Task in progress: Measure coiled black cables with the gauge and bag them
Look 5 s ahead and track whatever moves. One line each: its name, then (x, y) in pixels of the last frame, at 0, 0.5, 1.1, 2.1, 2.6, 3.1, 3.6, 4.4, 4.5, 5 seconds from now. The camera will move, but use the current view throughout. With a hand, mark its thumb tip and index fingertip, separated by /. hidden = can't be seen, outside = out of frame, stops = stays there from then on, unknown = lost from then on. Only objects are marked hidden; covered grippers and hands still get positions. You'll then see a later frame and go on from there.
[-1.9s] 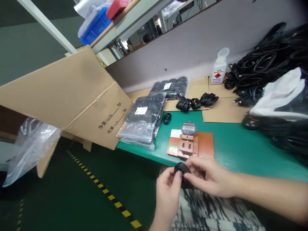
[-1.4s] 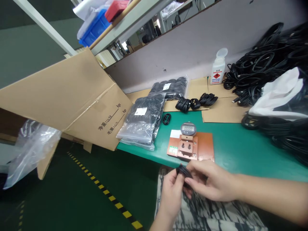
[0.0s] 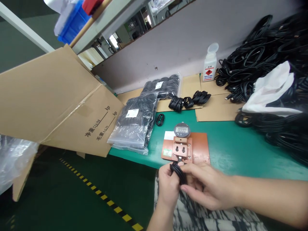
coiled black cable: (179, 174) (180, 168) (179, 170) (179, 169) (179, 168) (179, 168) (176, 179) (178, 188) (179, 190) (166, 194)
left hand: (182, 165)/(181, 176) (182, 163)/(179, 175) (181, 160)/(180, 177) (181, 160)/(181, 174) (180, 161)/(181, 174) (181, 161)/(181, 173) (173, 176)/(170, 170) (160, 177)/(174, 166) (162, 176)/(175, 167) (156, 171)/(165, 182)
right hand: (186, 187)/(178, 176) (185, 175)/(185, 177) (185, 176)/(184, 175) (187, 174)/(184, 174) (186, 174)/(182, 174) (184, 178)/(185, 178) (183, 186)/(185, 184) (182, 189)/(185, 191) (182, 189)/(184, 192) (183, 178)/(183, 183)

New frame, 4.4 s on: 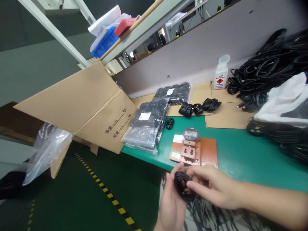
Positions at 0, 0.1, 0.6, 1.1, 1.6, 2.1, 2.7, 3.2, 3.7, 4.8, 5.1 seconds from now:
coiled black cable: (184, 186) (185, 188) (172, 191) (171, 145) (171, 119) hidden hidden (168, 122) stops
coiled black cable: (198, 109) (198, 109) (198, 109) (198, 109) (198, 109) (197, 107) (193, 101) (184, 168) (186, 177) (190, 186) (193, 194)
left hand: (169, 172)/(181, 166) (170, 172)/(183, 166) (165, 168)/(173, 178) unknown
right hand: (189, 185)/(192, 188) (188, 185)/(190, 189) (190, 175)/(190, 181) (191, 179)/(191, 184) (192, 181)/(191, 185) (191, 180)/(190, 184) (191, 180)/(192, 185) (193, 178)/(190, 181) (192, 184)/(197, 190) (191, 179)/(200, 184) (192, 186)/(205, 192)

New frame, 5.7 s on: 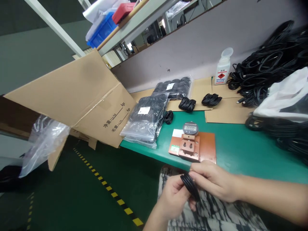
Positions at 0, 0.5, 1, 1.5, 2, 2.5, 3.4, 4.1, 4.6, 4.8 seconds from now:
coiled black cable: (190, 186) (188, 181) (183, 167) (183, 162) (184, 161) (183, 158) (184, 158) (183, 163) stops
left hand: (192, 182)/(195, 198) (187, 178)/(191, 189) (184, 165)/(186, 177) (184, 160)/(187, 171) (185, 159)/(186, 169) (183, 156)/(184, 167) (184, 157)/(185, 168) (184, 161)/(184, 173) (183, 159)/(184, 172) (183, 159)/(185, 171)
right hand: (190, 174)/(202, 184) (189, 168)/(199, 173) (191, 168)/(188, 172) (190, 161)/(189, 166) (191, 160)/(189, 164) (191, 159)/(188, 161) (192, 160)/(188, 162) (191, 163)/(190, 168) (192, 161)/(189, 165) (191, 161)/(188, 165)

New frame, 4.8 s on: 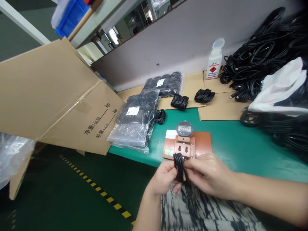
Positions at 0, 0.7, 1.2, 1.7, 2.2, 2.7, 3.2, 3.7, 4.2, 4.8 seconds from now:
right hand: (189, 168)/(186, 173) (189, 167)/(185, 170) (189, 166)/(184, 169) (189, 167)/(185, 170) (189, 167)/(186, 169) (196, 171)/(184, 166) (196, 172)/(186, 169) (196, 170)/(190, 170) stops

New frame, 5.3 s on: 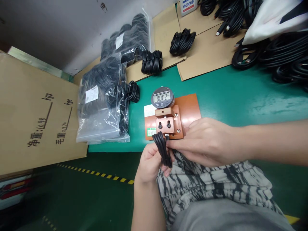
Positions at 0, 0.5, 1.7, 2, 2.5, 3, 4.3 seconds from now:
coiled black cable: (163, 150) (162, 148) (163, 147) (164, 147) (164, 146) (164, 146) (179, 192)
left hand: (163, 146)/(172, 161) (162, 146)/(171, 161) (163, 144)/(173, 157) (163, 144)/(173, 157) (162, 144)/(174, 156) (162, 144)/(173, 157) (182, 193)/(196, 212)
right hand: (183, 150)/(173, 150) (183, 148)/(174, 151) (181, 145)/(175, 147) (180, 145)/(175, 147) (180, 145)/(173, 147) (180, 145)/(172, 147) (194, 192)/(182, 179)

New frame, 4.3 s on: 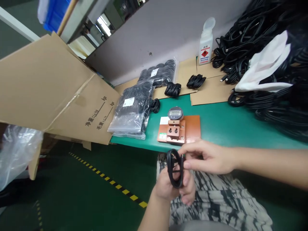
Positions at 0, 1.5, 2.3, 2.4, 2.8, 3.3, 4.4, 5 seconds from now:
coiled black cable: (175, 169) (176, 168) (178, 175) (179, 173) (176, 171) (183, 185) (184, 182) (180, 178)
left hand: (176, 169)/(183, 186) (169, 165)/(174, 158) (176, 169)/(174, 164) (178, 165)/(177, 163) (177, 162)/(174, 161) (184, 175)/(184, 172) (212, 208)/(184, 161) (199, 192)/(189, 177)
right hand: (183, 166)/(179, 163) (178, 171)/(188, 165) (182, 177)/(189, 175) (181, 177)/(190, 175) (177, 167)/(188, 167) (184, 180)/(198, 183) (184, 175)/(201, 180) (181, 179)/(185, 188)

